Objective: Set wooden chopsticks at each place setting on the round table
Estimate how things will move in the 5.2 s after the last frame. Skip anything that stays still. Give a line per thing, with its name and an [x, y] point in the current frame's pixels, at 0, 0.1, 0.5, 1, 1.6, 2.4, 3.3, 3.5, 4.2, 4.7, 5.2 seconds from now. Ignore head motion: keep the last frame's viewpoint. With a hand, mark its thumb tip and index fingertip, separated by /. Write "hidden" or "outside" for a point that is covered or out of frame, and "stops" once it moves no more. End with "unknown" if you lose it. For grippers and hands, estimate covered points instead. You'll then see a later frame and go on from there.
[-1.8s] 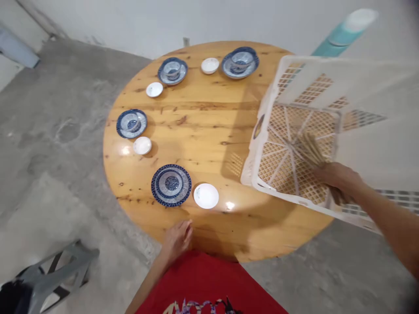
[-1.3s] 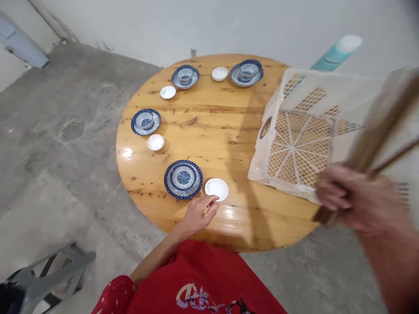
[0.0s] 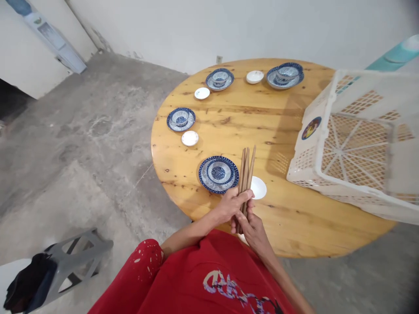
bundle of wooden chopsticks: [244, 188] [239, 186] [238, 197] [221, 192] [211, 191] [212, 190] [211, 191] [211, 191] [208, 192] [211, 198] [203, 197]
pair of wooden chopsticks: hidden hidden [256, 187] [275, 187] [252, 187] [254, 189] stops
left hand: [256, 193]/[251, 199] [251, 191]/[246, 197] [247, 203]/[247, 208] [229, 196]/[226, 201] [217, 197]/[216, 202] [217, 197]/[217, 201] [216, 198]/[215, 202] [216, 197]/[215, 202] [215, 197]/[214, 202] [216, 192]/[221, 203] [212, 199]/[216, 205]
right hand: [236, 210]/[236, 221] [242, 211]/[238, 217] [254, 187]/[251, 190] [268, 178]/[271, 183] [249, 178]/[252, 183] [254, 181]/[256, 183] [252, 185]/[255, 189] [252, 186]/[254, 190] [253, 186]/[256, 188] [214, 189]/[218, 199] [210, 192]/[213, 193]

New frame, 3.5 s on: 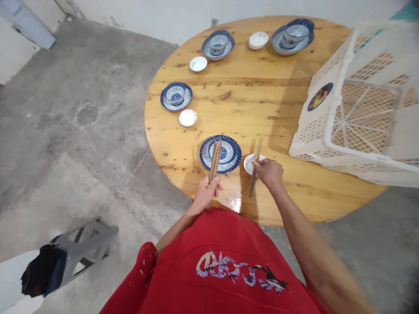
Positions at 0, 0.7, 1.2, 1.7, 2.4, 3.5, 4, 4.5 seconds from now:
bundle of wooden chopsticks: [213, 171] [211, 172] [215, 177] [207, 178] [205, 186] [193, 187] [131, 176] [129, 152]
pair of wooden chopsticks: hidden hidden hidden [218, 178] [269, 162] [226, 173] [150, 163] [149, 139]
left hand: [220, 177]/[219, 182] [218, 176]/[217, 182] [221, 171]/[226, 182] [216, 178]/[220, 184] [215, 182]/[216, 186] [198, 199]/[198, 212] [136, 184]/[137, 195] unknown
right hand: [253, 163]/[255, 167] [255, 163]/[257, 165] [219, 168]/[223, 177] [214, 171]/[216, 173] [271, 160]/[271, 162] [223, 169]/[225, 167] [133, 177]/[142, 176] [165, 147]/[177, 147]

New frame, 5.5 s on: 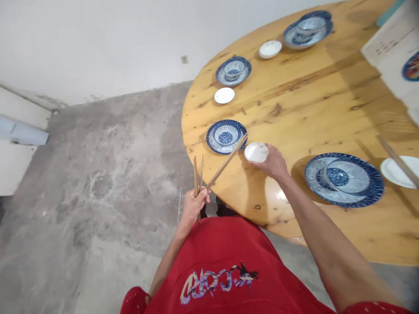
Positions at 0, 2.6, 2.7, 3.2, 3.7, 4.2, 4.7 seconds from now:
bundle of wooden chopsticks: [197, 186] [221, 161] [225, 166] [218, 172] [160, 158] [149, 141] [160, 112]
pair of wooden chopsticks: [227, 162] [255, 156] stops
pair of wooden chopsticks: hidden hidden hidden hidden [162, 157] [152, 138] [165, 107]
left hand: [208, 188]/[210, 195] [228, 160]/[232, 169] [232, 158]/[239, 170] [229, 164]/[235, 180] [164, 154]/[176, 164] [151, 142]/[159, 152] [163, 111]/[167, 124]
right hand: [249, 162]/[265, 145] [274, 169]/[275, 164] unknown

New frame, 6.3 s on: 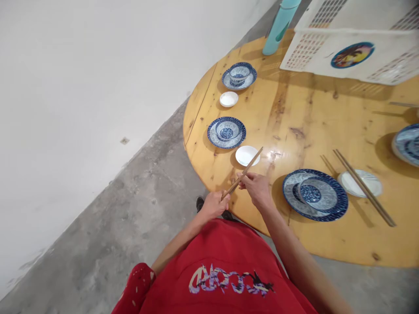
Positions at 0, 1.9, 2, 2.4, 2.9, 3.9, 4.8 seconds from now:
bundle of wooden chopsticks: [221, 197] [228, 161] [224, 159] [231, 171] [240, 192] [176, 152] [209, 108]
pair of wooden chopsticks: [242, 174] [250, 154] stops
left hand: [229, 197]/[229, 205] [232, 163]/[229, 171] [228, 162]/[226, 171] [241, 171]/[243, 179] [250, 194]/[248, 202] [156, 166]/[162, 172] [183, 116]/[181, 123]
right hand: [236, 172]/[239, 178] [262, 142]/[264, 144] [269, 143]/[270, 145] [251, 159]/[249, 161] [247, 169]/[243, 174] [181, 140]/[187, 143] [221, 98]/[221, 106]

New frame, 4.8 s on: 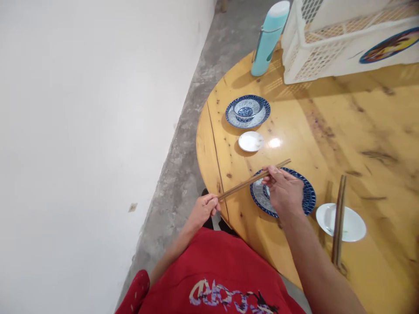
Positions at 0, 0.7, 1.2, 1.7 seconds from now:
bundle of wooden chopsticks: [252, 180] [259, 138] stops
left hand: [218, 199]/[219, 208] [227, 141]/[227, 143] [227, 142]/[228, 145] [228, 149]/[229, 152]
right hand: [267, 165]/[266, 169] [282, 139]/[282, 137] [280, 140]/[278, 137] [276, 134]/[277, 135]

